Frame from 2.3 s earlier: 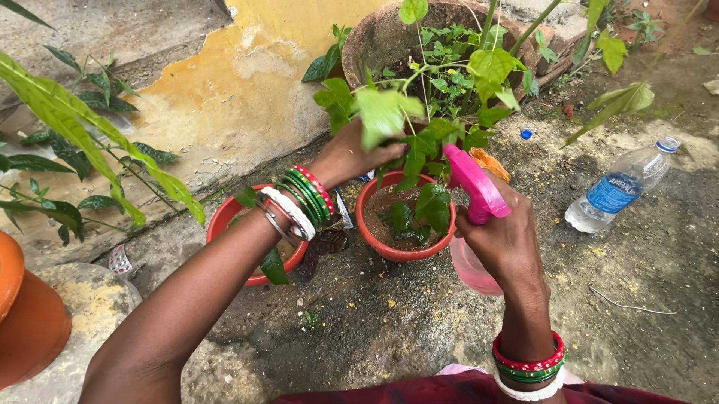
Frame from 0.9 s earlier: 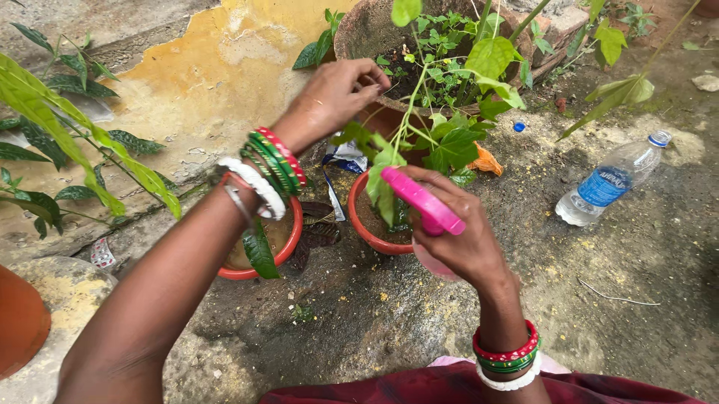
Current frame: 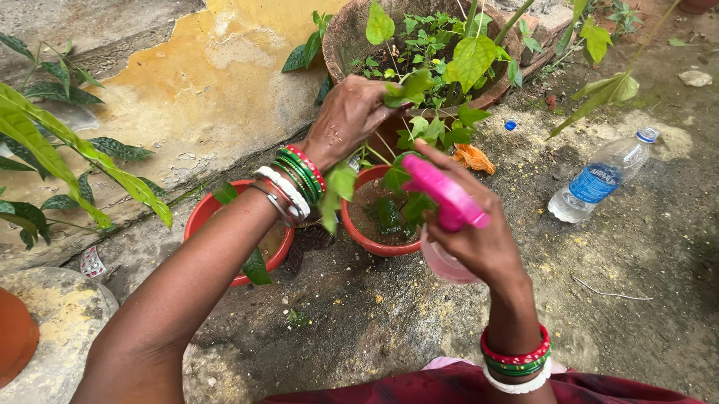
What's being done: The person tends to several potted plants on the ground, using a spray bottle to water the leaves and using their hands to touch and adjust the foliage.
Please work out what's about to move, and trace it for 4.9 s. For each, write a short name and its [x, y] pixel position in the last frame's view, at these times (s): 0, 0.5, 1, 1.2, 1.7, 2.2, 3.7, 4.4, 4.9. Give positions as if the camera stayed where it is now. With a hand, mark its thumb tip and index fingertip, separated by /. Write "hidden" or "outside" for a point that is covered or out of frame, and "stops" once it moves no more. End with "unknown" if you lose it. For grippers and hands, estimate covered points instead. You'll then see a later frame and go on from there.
pink spray bottle: [449, 222] [465, 214] [469, 212] [469, 217] [461, 223] [460, 220] [460, 221] [460, 218] [472, 217]
left hand: [399, 108]/[406, 97] [397, 125]/[399, 123] [376, 130]/[395, 115] [371, 121]/[392, 110] [367, 122]/[387, 110] [365, 123]/[382, 113] [364, 120]/[384, 110] [361, 127]/[373, 108] [355, 134]/[381, 106]
right hand: [427, 217]/[413, 163] [444, 204]/[451, 176] [449, 202]/[454, 160] [449, 213]/[450, 170] [436, 216]/[435, 177] [438, 211]/[441, 174] [439, 208]/[442, 177] [441, 209]/[445, 177] [457, 204]/[463, 178]

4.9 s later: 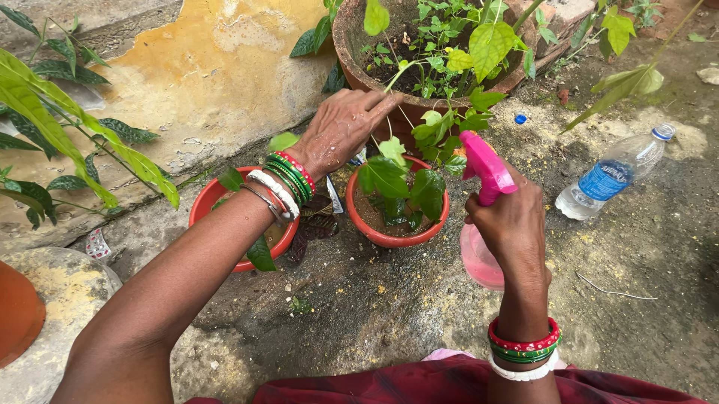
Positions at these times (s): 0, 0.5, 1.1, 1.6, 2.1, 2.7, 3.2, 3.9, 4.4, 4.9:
pink spray bottle: [486, 209] [481, 210] [482, 210] [489, 196] [484, 191] [481, 204] stops
left hand: [369, 120]/[398, 91] [398, 104]/[392, 87] [428, 104]/[439, 85] [404, 125]/[425, 115] [404, 127]/[423, 121] [401, 137]/[415, 135] [409, 148]/[421, 137] [412, 142]/[434, 124] [413, 141]/[440, 111] [416, 142]/[440, 115]
right hand: [472, 195]/[479, 169] [468, 202]/[467, 166] [465, 201]/[473, 163] [475, 186]/[482, 150] [474, 180]/[481, 150] [468, 187]/[475, 160] [470, 191]/[476, 169] [475, 188]/[481, 166] [472, 189]/[478, 165] [471, 191]/[475, 169]

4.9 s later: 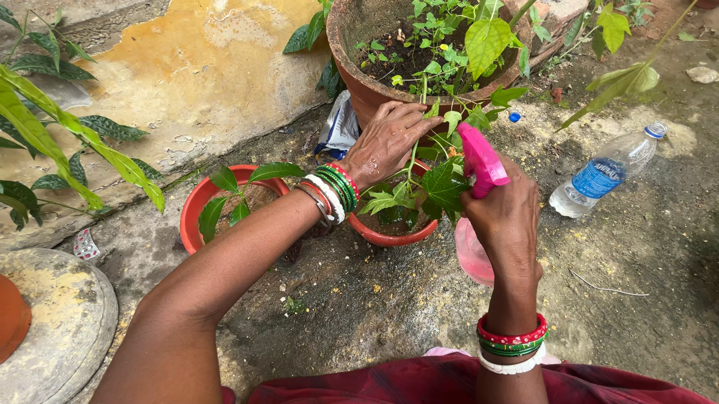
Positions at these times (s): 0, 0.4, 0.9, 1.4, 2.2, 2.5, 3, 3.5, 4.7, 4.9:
pink spray bottle: [480, 202] [482, 203] [482, 201] [490, 199] [489, 187] [506, 189] [517, 187] [529, 63] [486, 64] [488, 64]
left hand: [413, 142]/[438, 116] [414, 143]/[440, 119] [412, 126]/[443, 104] [427, 107]/[424, 87] [419, 65]/[411, 15] [405, 8]/outside [434, 145]/[458, 128] [438, 88]/[457, 61] [434, 88]/[432, 66] [427, 93]/[426, 53]
right hand: [469, 192]/[474, 170] [469, 191]/[477, 170] [469, 191]/[479, 164] [475, 184]/[487, 157] [482, 163]/[500, 137] [505, 160]/[527, 135] [524, 153]/[544, 131] [528, 15]/[532, 12] [483, 48]/[497, 31] [483, 50]/[506, 28]

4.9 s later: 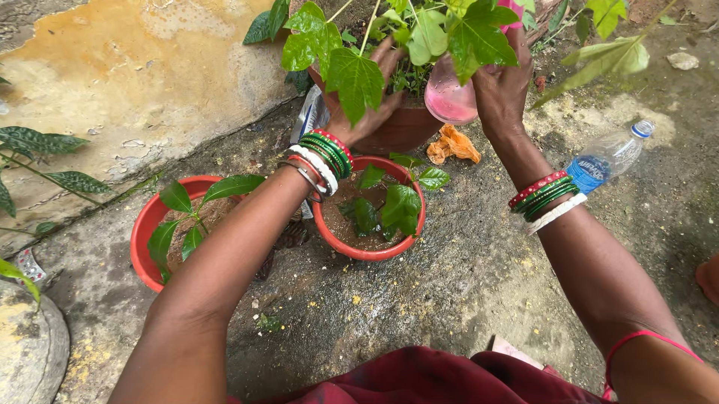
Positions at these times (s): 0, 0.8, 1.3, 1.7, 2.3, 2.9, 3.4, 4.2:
pink spray bottle: [467, 67] [458, 83] [454, 86] hidden hidden [494, 232] [448, 247] [447, 256]
left hand: [400, 98]/[397, 52] [415, 95]/[401, 47] [398, 126]/[397, 73] [370, 157]/[384, 101] [347, 191]/[354, 186] [416, 191]/[405, 196] [403, 194]/[405, 196] [423, 234]/[417, 233]
right hand: [462, 51]/[488, 26] [478, 56]/[492, 30] [472, 41]/[487, 25] unknown

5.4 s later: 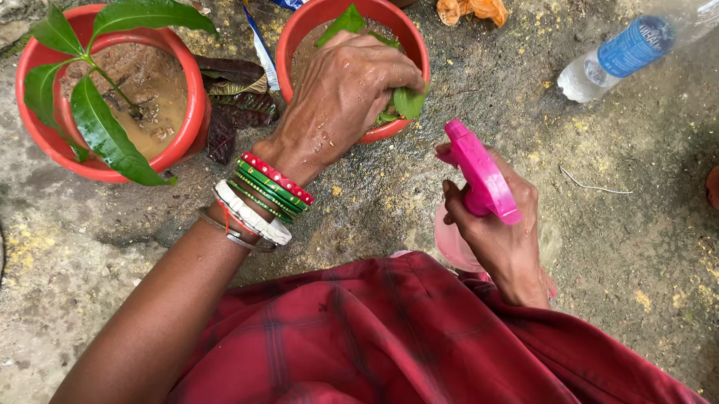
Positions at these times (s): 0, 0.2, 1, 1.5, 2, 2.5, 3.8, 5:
pink spray bottle: [476, 202] [477, 203] [476, 205] [475, 204] [480, 203] [482, 203] [421, 187] [474, 201]
left hand: [392, 93]/[412, 84] [396, 88]/[418, 73] [348, 36]/[360, 52] [360, 56]/[405, 62] [365, 56]/[417, 62] [364, 76]/[396, 83] [314, 69]/[346, 57] [414, 91]/[413, 77]
right hand: [444, 189]/[446, 147] [444, 188]/[449, 152] [445, 190]/[453, 144] [445, 190]/[453, 143] [450, 186]/[459, 149] [448, 186]/[460, 155] [396, 169]/[409, 140] [449, 180]/[462, 146]

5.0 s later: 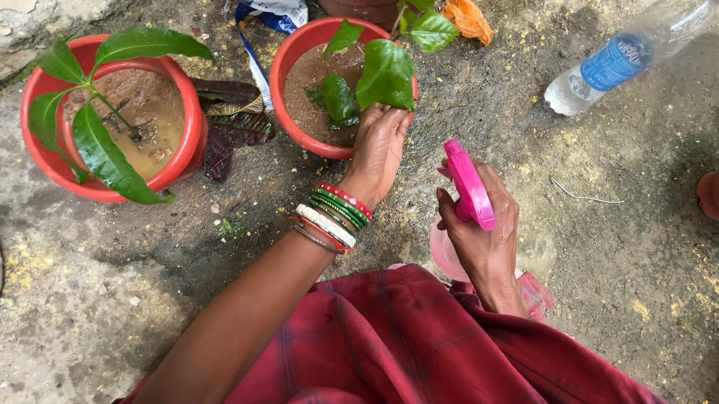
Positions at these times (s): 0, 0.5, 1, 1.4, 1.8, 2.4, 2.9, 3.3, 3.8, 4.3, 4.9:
pink spray bottle: [463, 213] [468, 206] [467, 204] [453, 194] [453, 167] [385, 145] [489, 136] [508, 122] [473, 108] [470, 121] [490, 120]
left hand: [402, 108]/[401, 94] [395, 126]/[395, 109] [400, 132]/[401, 108] [389, 140]/[393, 117] [396, 164]/[415, 174] [373, 137]/[395, 141] [305, 55]/[304, 9] [337, 71]/[348, 40] [326, 47]/[335, 54] [322, 49]/[334, 62] [323, 56]/[326, 53]
right hand: [439, 193]/[450, 160] [437, 187]/[454, 157] [426, 190]/[452, 162] [410, 184]/[433, 143] [402, 179]/[425, 95] [350, 184]/[312, 32] [445, 175]/[456, 136] [451, 153]/[480, 114] [422, 132]/[415, 78] [428, 132]/[389, 87] [440, 135]/[418, 75]

